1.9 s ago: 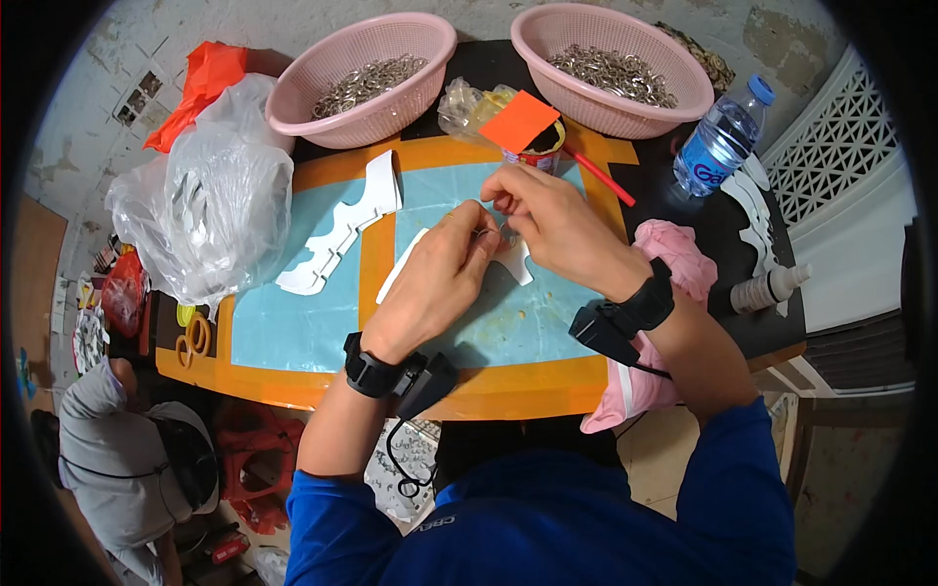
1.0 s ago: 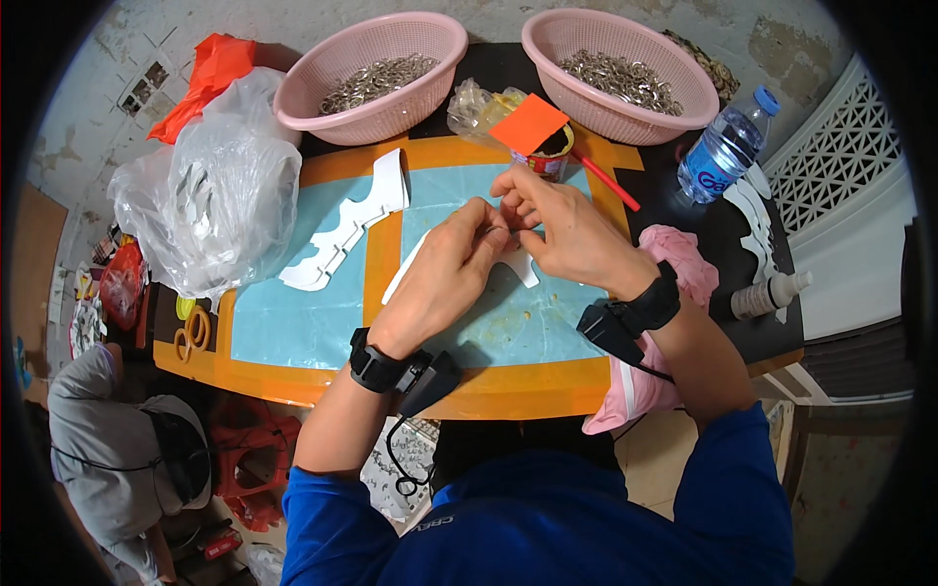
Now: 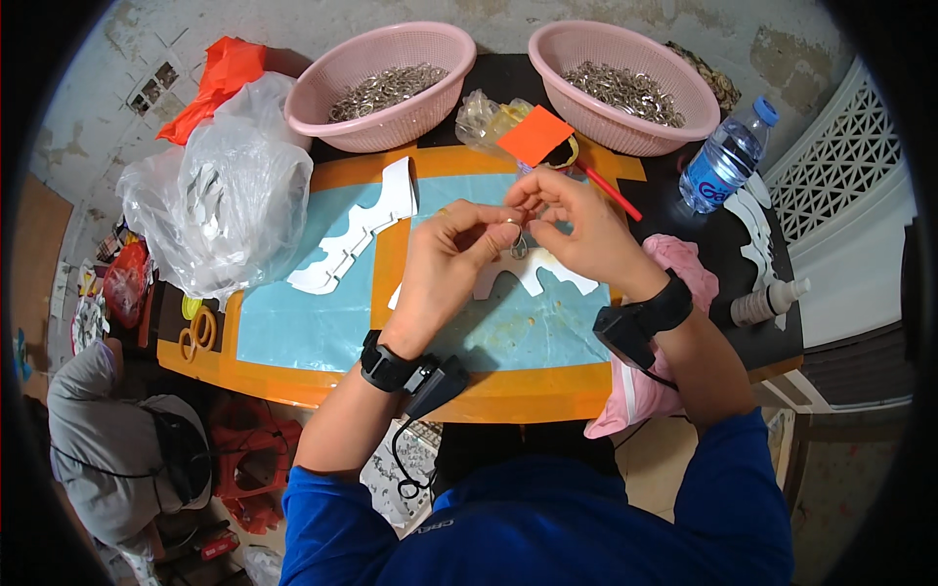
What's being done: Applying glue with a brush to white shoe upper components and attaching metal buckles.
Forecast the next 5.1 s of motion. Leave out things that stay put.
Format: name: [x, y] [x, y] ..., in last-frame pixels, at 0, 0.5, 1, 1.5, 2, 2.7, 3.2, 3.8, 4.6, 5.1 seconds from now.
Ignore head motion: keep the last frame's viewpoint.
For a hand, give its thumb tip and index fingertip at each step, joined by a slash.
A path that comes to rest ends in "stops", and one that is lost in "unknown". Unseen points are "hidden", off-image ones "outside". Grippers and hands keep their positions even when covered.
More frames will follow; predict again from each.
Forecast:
white scalloped shoe upper piece: [506, 264] [506, 264] [506, 264] [497, 263] [499, 262] [498, 262] [499, 263] [496, 265] [482, 261] [459, 261]
oval metal buckle: [517, 221] [512, 217] [555, 241] stops
left hand: [510, 231]/[511, 225] [510, 224]/[504, 221] [542, 297]/[548, 274] [550, 331]/[559, 293] [551, 330]/[560, 292] [555, 332]/[557, 293] [555, 332]/[558, 294] [557, 320]/[546, 263] [551, 293]/[535, 246] [563, 288]/[541, 245]
right hand: [528, 230]/[513, 201] [522, 225]/[517, 207] [554, 230]/[552, 220] [551, 241]/[550, 233] [549, 241]/[549, 234] [554, 241]/[554, 233] [556, 249]/[557, 234] [558, 250]/[560, 240] [559, 246]/[558, 233] [565, 239]/[560, 223]

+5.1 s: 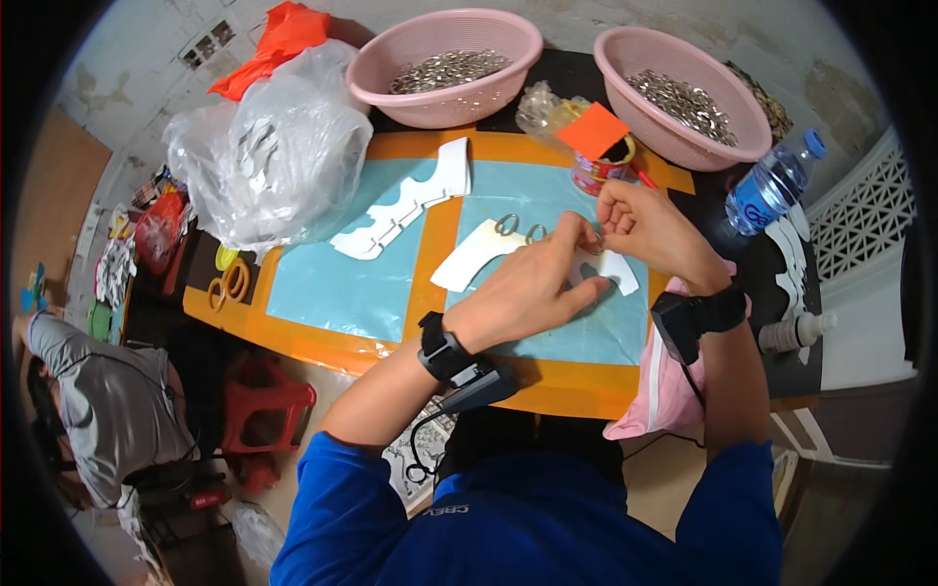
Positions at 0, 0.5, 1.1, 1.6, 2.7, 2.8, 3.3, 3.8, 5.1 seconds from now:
white scalloped shoe upper piece: [510, 243] [513, 243] [512, 244] [499, 242] [573, 267] [573, 267] [574, 273] [572, 277] [560, 268]
left hand: [605, 287]/[589, 240] [607, 284]/[589, 241] [608, 281]/[590, 242] [592, 264]/[582, 239] [578, 242]/[572, 230] [577, 245]/[570, 230] [580, 247]/[572, 232] [583, 245]/[578, 232] [555, 239]/[556, 226]
right hand: [611, 239]/[608, 223] [617, 222]/[614, 213] [609, 207]/[608, 203] [609, 210]/[606, 203] [609, 221]/[608, 220] [609, 218]/[606, 217] [610, 206]/[609, 206] [606, 217]/[603, 215] [606, 233]/[602, 230]

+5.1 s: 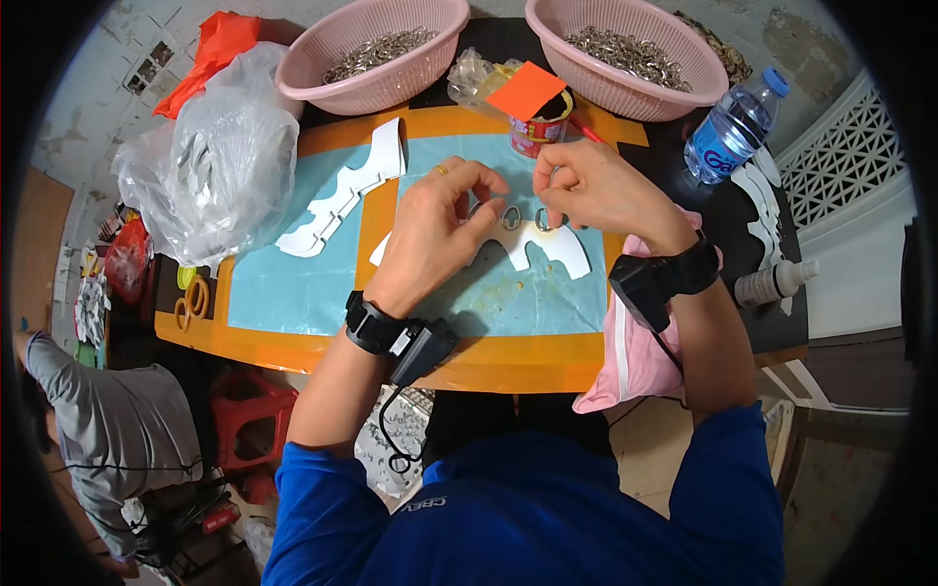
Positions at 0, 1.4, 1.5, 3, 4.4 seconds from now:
white scalloped shoe upper piece: [506, 239] [520, 255] [520, 255] [428, 221] [363, 311]
left hand: [497, 209]/[497, 195] [527, 228]/[528, 209] [527, 228]/[528, 209] [538, 241]/[529, 211] [422, 185]/[418, 167]
right hand: [552, 196]/[548, 194] [550, 201]/[552, 199] [550, 201]/[552, 199] [548, 192]/[547, 188] [506, 159]/[501, 154]

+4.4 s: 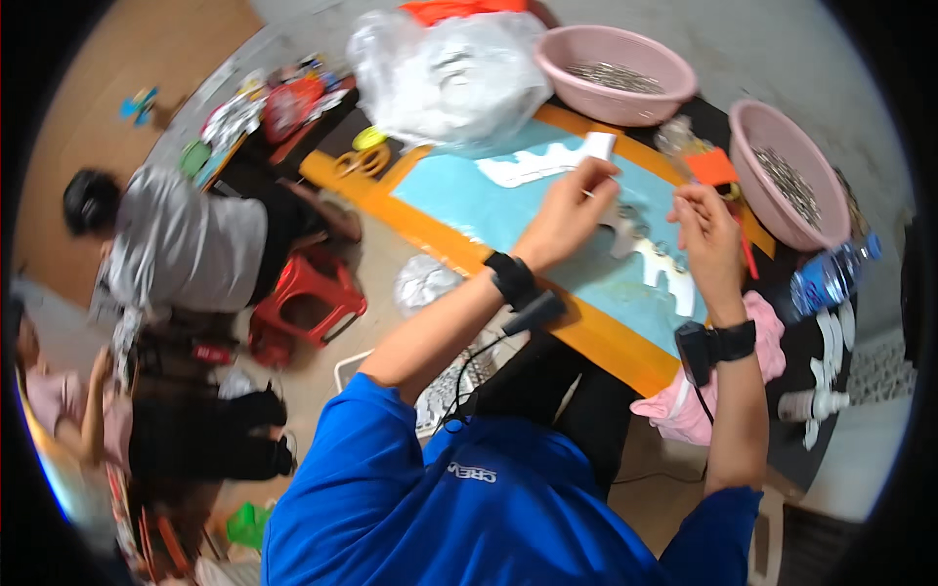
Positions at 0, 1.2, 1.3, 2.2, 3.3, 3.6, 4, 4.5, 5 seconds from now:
left hand: [614, 188]/[615, 175] [629, 228]/[621, 210] [628, 226]/[623, 210] [636, 250]/[638, 239] [637, 261]/[637, 247] [634, 261]/[635, 253] [637, 257]/[634, 243] [474, 211]/[517, 208] [269, 227]/[317, 171]
right hand: [679, 203]/[676, 198] [637, 204]/[633, 200] [642, 215]/[638, 211] [653, 271]/[659, 248] [622, 272]/[629, 250] [620, 271]/[626, 249] [628, 260]/[632, 242] [485, 241]/[477, 227] [328, 299]/[308, 243]

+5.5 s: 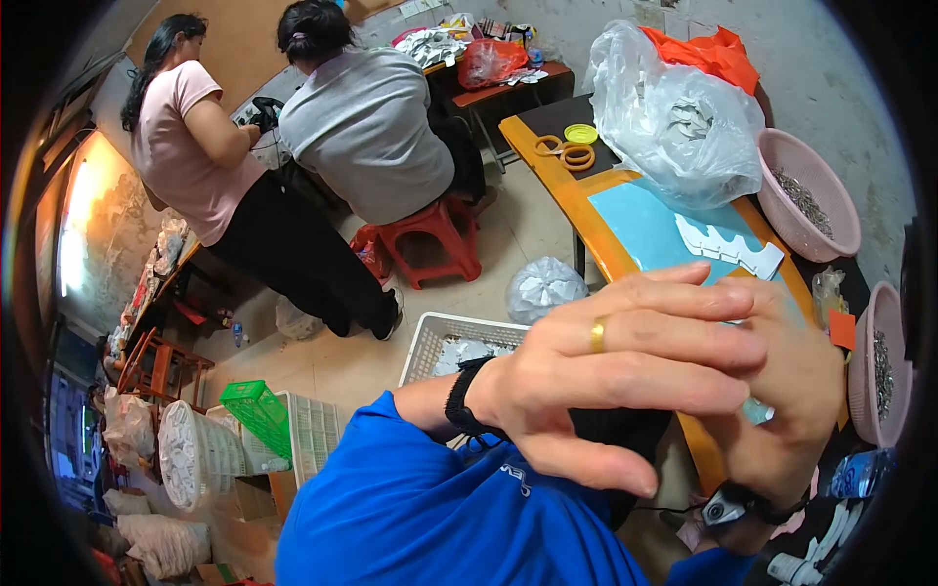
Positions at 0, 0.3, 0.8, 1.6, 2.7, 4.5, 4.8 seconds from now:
left hand: [626, 494]/[723, 392] [521, 561]/[710, 499] [506, 437]/[693, 399] [634, 459]/[732, 417] [701, 494]/[738, 499] [751, 458]/[770, 424] [731, 460]/[724, 427]
right hand: [669, 418]/[665, 368] [627, 407]/[615, 362] [589, 408]/[580, 372] [643, 434]/[637, 401] [698, 454]/[690, 424] [767, 455]/[743, 423] [709, 443]/[689, 433]

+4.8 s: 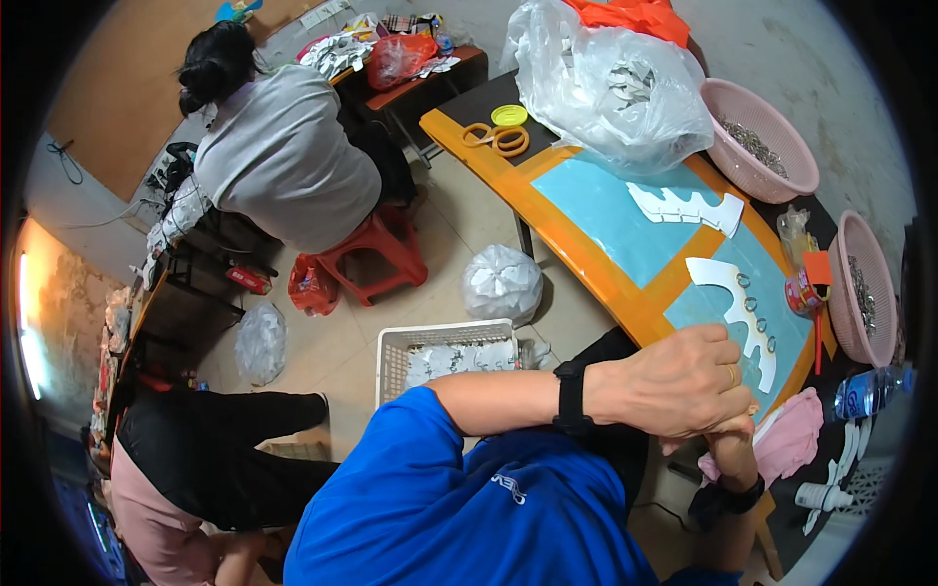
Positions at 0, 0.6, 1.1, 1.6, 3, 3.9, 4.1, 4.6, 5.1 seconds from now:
white scalloped shoe upper piece: [742, 305] [742, 305] [742, 305] [742, 305] [730, 325] stops
oval metal buckle: [743, 281] [743, 281] [743, 281] [743, 281] [726, 297] stops
left hand: [741, 429]/[727, 399] [724, 400]/[714, 392] [664, 344]/[690, 338] [709, 263]/[712, 240] [710, 301]/[712, 280] [707, 301]/[715, 281] [709, 303]/[717, 281] [709, 307]/[722, 267] [709, 310]/[726, 258]
right hand: [710, 409]/[687, 402] [756, 369]/[734, 402] [796, 329]/[813, 273] [789, 291]/[791, 270] [741, 303]/[741, 281] stops

